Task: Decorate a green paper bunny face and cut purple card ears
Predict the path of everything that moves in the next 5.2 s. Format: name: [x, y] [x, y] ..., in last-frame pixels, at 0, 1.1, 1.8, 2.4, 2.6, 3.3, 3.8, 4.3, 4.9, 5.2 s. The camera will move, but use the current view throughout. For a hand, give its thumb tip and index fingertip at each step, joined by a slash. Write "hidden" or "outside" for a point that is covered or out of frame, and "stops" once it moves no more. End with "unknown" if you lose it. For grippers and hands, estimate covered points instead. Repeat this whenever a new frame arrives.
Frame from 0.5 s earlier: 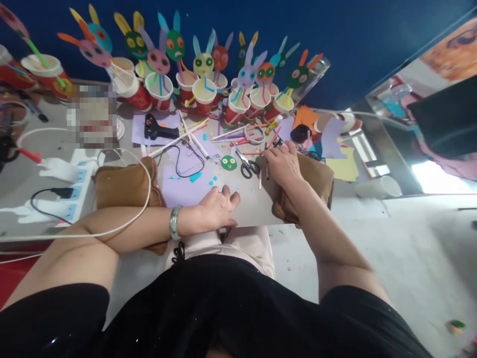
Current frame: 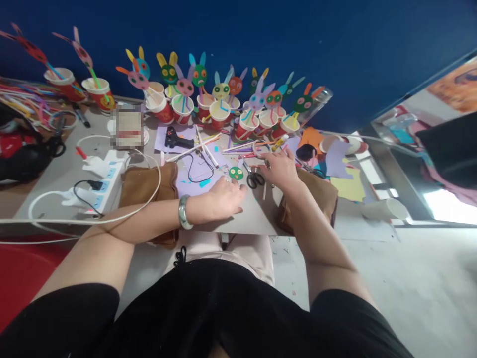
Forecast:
white straws: [206, 150] [206, 150] [212, 135] [237, 160] [237, 162] [246, 161] [252, 165] [253, 162] [245, 178] [239, 169]
pink straw: [242, 156] [242, 156] [242, 156] [250, 151] [260, 145] [262, 152] [266, 151] [264, 150] [258, 161] [236, 167]
left hand: [241, 208]/[239, 192] [226, 154]/[227, 155] [210, 143]/[215, 142] [239, 158]/[243, 157] [241, 153]/[241, 148] [257, 162]/[248, 154] [247, 157]/[246, 150] [252, 169]/[255, 162] [260, 175]/[258, 179] [247, 161]/[247, 164]
right hand: [262, 165]/[259, 158] [253, 154]/[251, 156] [255, 155]/[252, 156] [256, 149]/[255, 149] [266, 139]/[267, 141] [261, 144]/[257, 152] [262, 140]/[261, 151] [261, 142]/[256, 147] [248, 165]/[248, 166] [269, 134]/[269, 149]

